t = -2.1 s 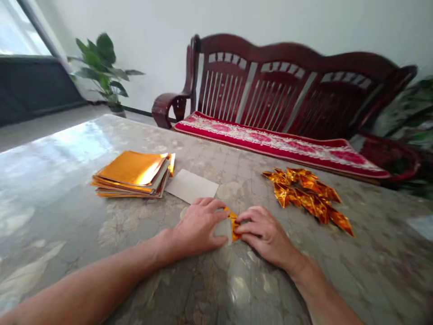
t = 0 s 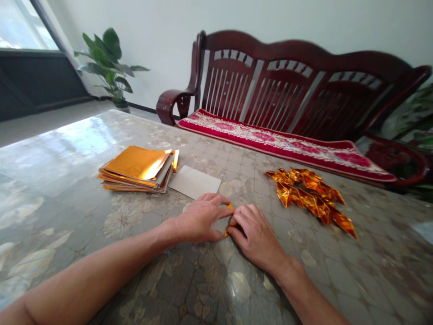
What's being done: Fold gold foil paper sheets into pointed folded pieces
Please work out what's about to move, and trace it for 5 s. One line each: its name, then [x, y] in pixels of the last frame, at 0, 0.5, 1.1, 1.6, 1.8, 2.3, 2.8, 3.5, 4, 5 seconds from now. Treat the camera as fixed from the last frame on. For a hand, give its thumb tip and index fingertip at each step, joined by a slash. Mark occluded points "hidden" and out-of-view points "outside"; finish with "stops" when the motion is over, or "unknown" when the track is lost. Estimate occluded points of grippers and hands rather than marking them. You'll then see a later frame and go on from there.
left hand: [221, 233]/[234, 220] [221, 234]/[233, 221] [227, 236]/[233, 221] [227, 235]/[233, 220] [227, 235]/[234, 219] [227, 234]/[235, 219] [227, 235]/[235, 218] [226, 234]/[234, 219] [227, 234]/[234, 219] [230, 234]/[235, 215]
right hand: [231, 226]/[235, 231] [231, 225]/[234, 230] [231, 226]/[233, 230] [229, 225]/[235, 226] [231, 228]/[235, 225] [233, 227]/[234, 225] [231, 225]/[230, 230] [235, 221]/[233, 221] [234, 222]/[234, 221] [238, 218]/[241, 214]

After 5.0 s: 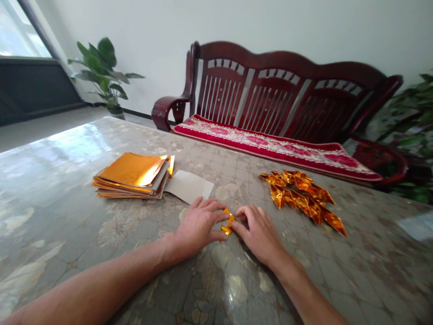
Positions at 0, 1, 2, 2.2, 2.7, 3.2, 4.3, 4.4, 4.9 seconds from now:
gold foil paper piece: [227, 223] [227, 222] [227, 221] [226, 221] [226, 225] [224, 225] [225, 220] [226, 218] [230, 214]
gray-backed paper sheet: [189, 187] [189, 187] [189, 187] [189, 187] [189, 187] [189, 187] [189, 187] [189, 187] [202, 191]
left hand: [227, 237]/[231, 219] [226, 239]/[230, 222] [228, 240]/[226, 226] [227, 237]/[227, 222] [223, 229]/[225, 218] [206, 208]/[225, 203] [208, 218]/[230, 213] [209, 219]/[230, 213] [222, 211]/[228, 212]
right hand: [234, 221]/[236, 217] [239, 223]/[237, 229] [232, 214]/[226, 204] [232, 220]/[230, 206] [237, 223]/[233, 225] [237, 222]/[231, 225] [240, 231]/[232, 213] [242, 226]/[234, 212] [240, 220]/[235, 209]

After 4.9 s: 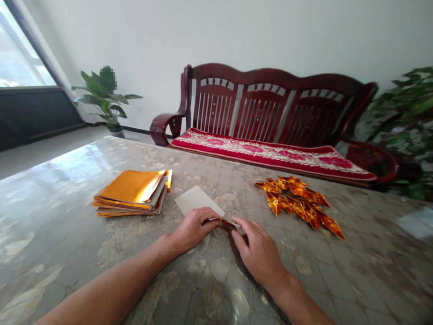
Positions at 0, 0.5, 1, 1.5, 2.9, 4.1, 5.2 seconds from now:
gray-backed paper sheet: [199, 203] [198, 207] [198, 207] [198, 207] [198, 207] [201, 211] [191, 192]
left hand: [219, 222]/[225, 223] [221, 223]/[225, 223] [222, 221]/[222, 221] [222, 222]/[217, 221] [231, 221]/[221, 230] [221, 219]/[221, 217] [221, 233]/[224, 229]
right hand: [237, 231]/[232, 219] [241, 223]/[235, 221] [242, 222]/[239, 215] [243, 222]/[245, 211] [229, 223]/[230, 215] [231, 234]/[223, 230] [236, 227]/[230, 230]

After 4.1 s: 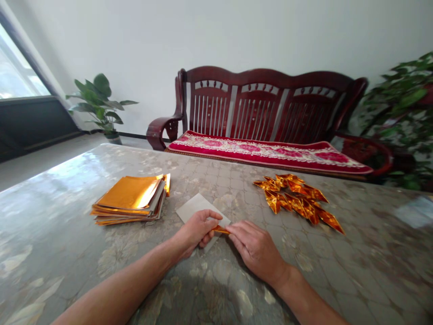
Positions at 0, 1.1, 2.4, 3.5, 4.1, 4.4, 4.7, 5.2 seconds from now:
gold foil paper piece: [221, 231] [229, 233] [230, 236] [230, 236] [232, 235] [229, 229] stops
gray-backed paper sheet: [201, 214] [191, 195] stops
left hand: [221, 220]/[221, 219] [222, 235]/[225, 231] [218, 232]/[227, 233] [219, 231]/[224, 236] [224, 233]/[221, 237] [220, 228]/[219, 231] [220, 230]/[219, 233] [224, 232]/[226, 224]
right hand: [231, 235]/[223, 231] [237, 228]/[231, 231] [233, 228]/[231, 243] [233, 230]/[228, 237] [238, 222]/[230, 223] [237, 230]/[231, 221] [234, 230]/[229, 224] [234, 226]/[231, 221]

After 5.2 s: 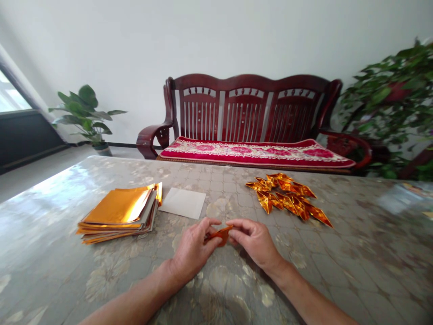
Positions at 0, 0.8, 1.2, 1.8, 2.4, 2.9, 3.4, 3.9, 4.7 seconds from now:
gold foil paper piece: [222, 235] [220, 246] [222, 249] [224, 262] [224, 261] [221, 253] [228, 256] [235, 245] [222, 223]
left hand: [218, 238]/[220, 229] [222, 235]/[223, 244] [222, 236]/[222, 247] [220, 231]/[216, 243] [217, 230]/[214, 242] [219, 225]/[213, 236] [226, 236]/[224, 236] [223, 233]/[217, 234] [215, 218]/[207, 221]
right hand: [227, 231]/[224, 225] [224, 233]/[226, 239] [227, 230]/[228, 239] [224, 235]/[226, 244] [222, 236]/[223, 242] [225, 239]/[222, 228] [225, 236]/[225, 226] [226, 231]/[224, 228] [238, 220]/[231, 214]

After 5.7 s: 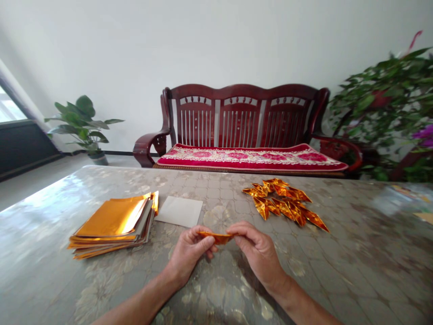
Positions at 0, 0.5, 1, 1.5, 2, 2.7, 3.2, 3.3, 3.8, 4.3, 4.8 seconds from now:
gold foil paper piece: [218, 237] [220, 241] [216, 242] [219, 251] [223, 258] [216, 239] [221, 247] [221, 248] [218, 249] [215, 246] [216, 243]
left hand: [216, 237]/[213, 237] [209, 246]/[216, 243] [206, 241]/[215, 240] [218, 249]/[221, 251] [221, 254]/[223, 257] [212, 240]/[215, 241] [216, 246]/[219, 248] [217, 245]/[218, 249] [220, 249]/[221, 256] [218, 246]/[219, 254] [218, 248]/[217, 252]
right hand: [235, 234]/[227, 235] [234, 237]/[224, 235] [229, 244]/[225, 247] [227, 253]/[222, 254] [225, 249]/[226, 255] [224, 244]/[220, 242] [225, 247]/[219, 246] [225, 247]/[219, 248] [227, 247]/[222, 251] [225, 241]/[224, 249] [222, 245]/[221, 248]

